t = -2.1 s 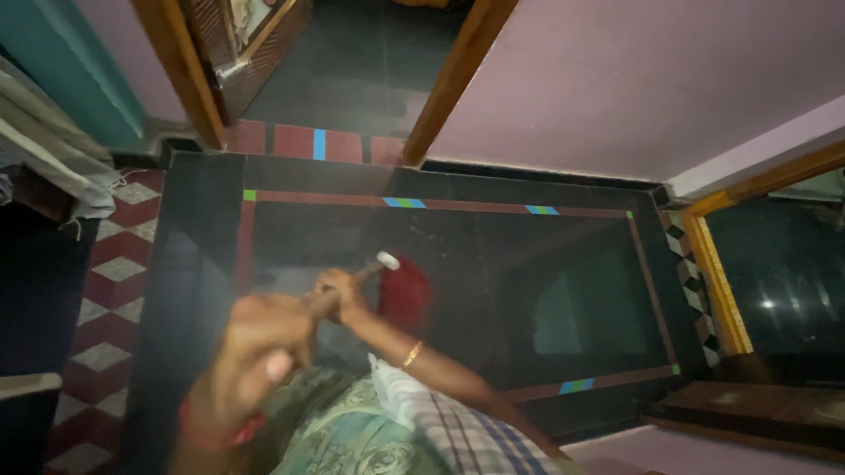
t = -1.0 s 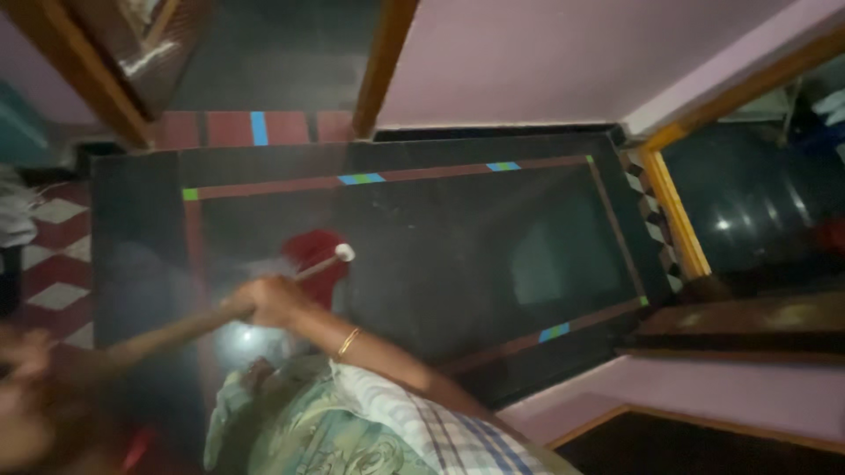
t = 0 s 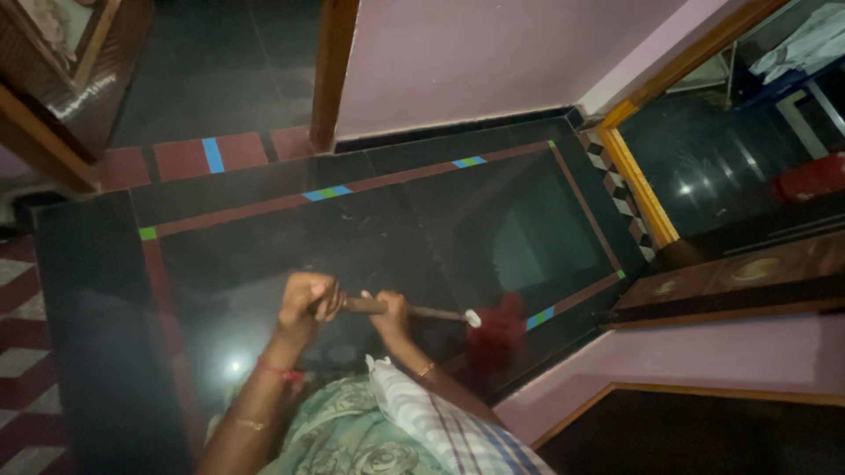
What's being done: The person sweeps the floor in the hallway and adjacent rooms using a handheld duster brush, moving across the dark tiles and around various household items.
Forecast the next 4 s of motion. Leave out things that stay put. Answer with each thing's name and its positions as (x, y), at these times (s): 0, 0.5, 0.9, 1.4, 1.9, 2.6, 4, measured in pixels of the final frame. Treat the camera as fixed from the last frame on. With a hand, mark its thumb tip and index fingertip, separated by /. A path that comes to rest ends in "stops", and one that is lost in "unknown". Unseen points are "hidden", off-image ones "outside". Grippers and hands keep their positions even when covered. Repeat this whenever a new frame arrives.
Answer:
red string mop with wooden handle: (425, 311) (287, 243) (159, 337) (141, 386) (279, 296) (282, 318) (5, 306)
left hand: (313, 288)/(316, 313) (295, 395)/(255, 396) outside outside (165, 440)/(163, 452) outside outside
right hand: (361, 295)/(377, 308) (245, 295)/(271, 290) (158, 405)/(175, 385) (160, 437)/(181, 430) (242, 336)/(257, 333) (233, 354)/(262, 354) (41, 366)/(72, 365)

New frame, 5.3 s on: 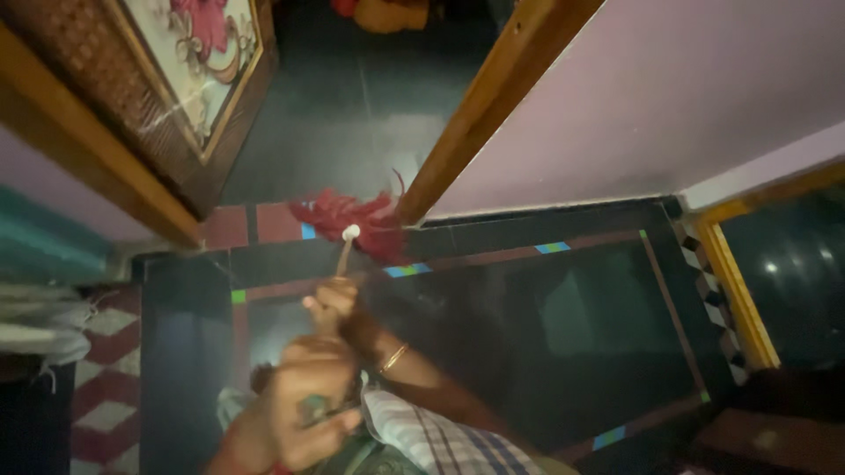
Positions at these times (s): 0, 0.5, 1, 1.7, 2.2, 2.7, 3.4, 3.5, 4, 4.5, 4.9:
red string mop with wooden handle: (343, 261) (339, 162) (324, 113) (295, 145) (310, 270) (440, 354) (467, 448) (460, 444) (523, 335) (574, 282) (633, 277)
left hand: (347, 422)/(315, 407) (310, 260)/(302, 250) (279, 173)/(280, 165) (268, 206)/(264, 205) (137, 308)/(129, 303) (321, 337)/(325, 331) (435, 355)/(432, 356) (444, 336)/(432, 344) (426, 359)/(433, 360) (537, 326)/(522, 323) (641, 322)/(612, 314)
right hand: (307, 298)/(329, 310) (311, 214)/(318, 219) (296, 148)/(306, 156) (278, 231)/(282, 185) (246, 284)/(266, 288) (382, 326)/(393, 338) (427, 387)/(430, 402) (424, 381)/(427, 397) (468, 321)/(468, 332) (510, 305)/(518, 300) (558, 275)/(565, 282)

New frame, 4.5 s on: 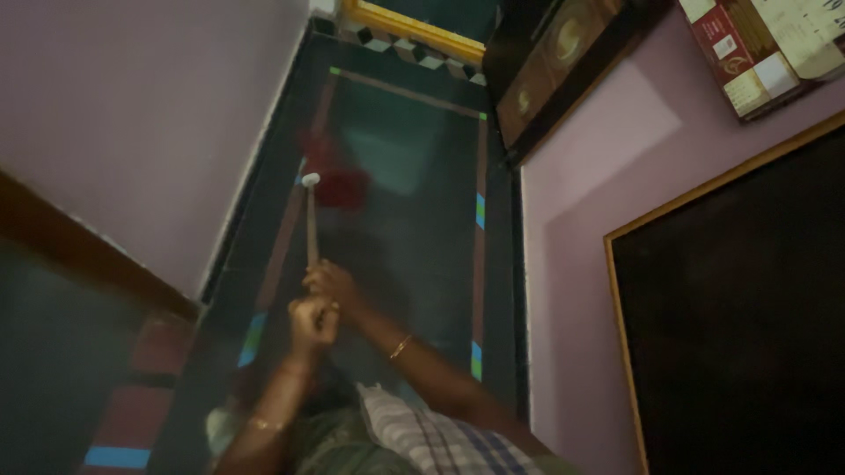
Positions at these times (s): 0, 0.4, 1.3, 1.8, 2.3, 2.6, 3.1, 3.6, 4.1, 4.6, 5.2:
red string mop with wooden handle: (313, 235) (319, 207) (273, 86) (318, 55) (377, 26) (400, 0) (420, 13) outside (397, 69) (406, 179) (310, 211)
left hand: (335, 307)/(326, 319) (350, 269)/(336, 277) (231, 115)/(234, 119) (292, 81)/(284, 89) (344, 26)/(347, 28) outside (392, 5)/(386, 8) outside outside (404, 64)/(404, 79) (385, 131)/(374, 136)
right hand: (309, 304)/(308, 294) (288, 267)/(300, 263) (239, 136)/(254, 151) (286, 94)/(301, 109) (332, 71)/(342, 68) (341, 44)/(352, 44) (388, 46)/(393, 52) (365, 8)/(370, 18) (359, 75)/(368, 75) (395, 183)/(400, 192) (347, 233)/(335, 236)

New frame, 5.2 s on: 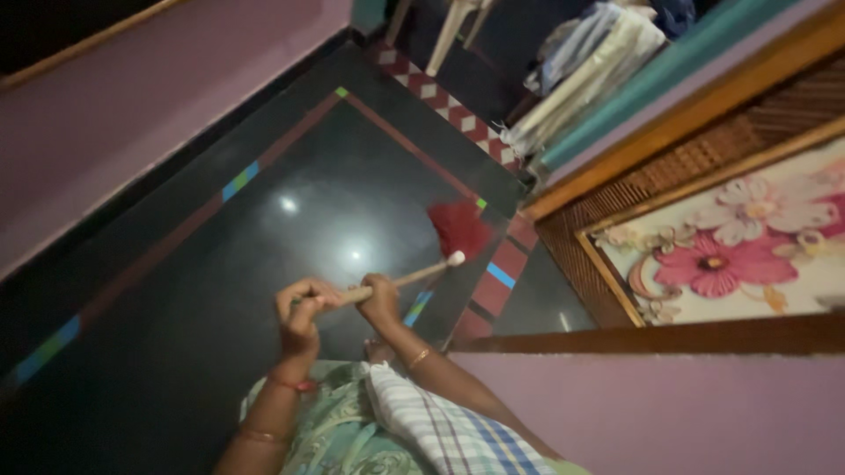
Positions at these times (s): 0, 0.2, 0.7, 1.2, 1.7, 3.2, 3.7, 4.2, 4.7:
red string mop with wooden handle: (409, 278) (425, 293) (401, 182) (334, 112) (391, 77) outside outside (521, 92) (511, 110)
left hand: (315, 298)/(328, 305) (335, 285)/(338, 301) (366, 225)/(361, 227) (326, 145)/(330, 144) (313, 33)/(323, 44) outside outside outside (514, 3)/(517, 20)
right hand: (350, 289)/(363, 291) (376, 289)/(383, 293) (353, 206)/(362, 213) (292, 170)/(301, 168) (339, 120)/(342, 115) (348, 2)/(358, 12) (389, 33)/(387, 31) (467, 118)/(471, 122) (476, 125)/(475, 133)

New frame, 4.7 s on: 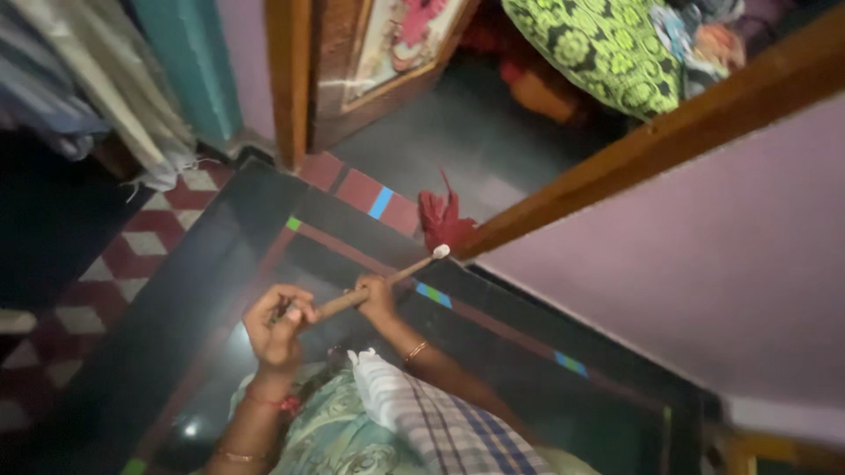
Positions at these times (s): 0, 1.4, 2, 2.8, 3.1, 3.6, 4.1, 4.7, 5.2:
red string mop with wooden handle: (403, 274) (442, 110) (458, 58) (522, 56) (558, 50) (596, 56) (581, 62) (562, 46) (535, 23)
left hand: (296, 313)/(309, 297) (476, 169)/(460, 166) (446, 101)/(431, 95) (502, 57)/(497, 58) (545, 12)/(542, 15) (588, 3)/(579, 6) outside outside outside
right hand: (344, 293)/(359, 293) (399, 157)/(412, 171) (416, 99)/(424, 102) (471, 97)/(477, 96) (493, 80)/(502, 82) (536, 74)/(539, 85) (525, 79)/(526, 88) (485, 88)/(513, 87) (470, 58)/(479, 59)

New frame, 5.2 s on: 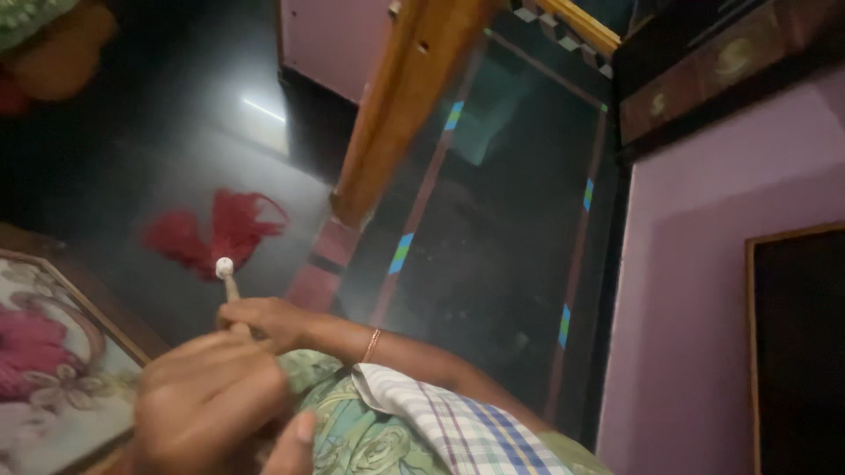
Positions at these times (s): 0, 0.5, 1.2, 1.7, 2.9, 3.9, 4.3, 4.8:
red string mop with wooden handle: (231, 288) (288, 313) (365, 270) (344, 267) (486, 288) (647, 258) (632, 208) (634, 129)
left hand: (305, 417)/(258, 416) (292, 332)/(270, 340) (96, 355)/(139, 377) (263, 446)/(245, 424) (487, 421)/(461, 405) (734, 354)/(723, 341) (659, 298)/(650, 290) (683, 167)/(677, 157)
right hand: (235, 353)/(226, 330) (222, 371)/(236, 362) (305, 292)/(309, 288) (306, 285)/(319, 295) (421, 294)/(431, 317) (555, 280)/(564, 280) (590, 232)/(594, 241) (571, 169)/(573, 171)

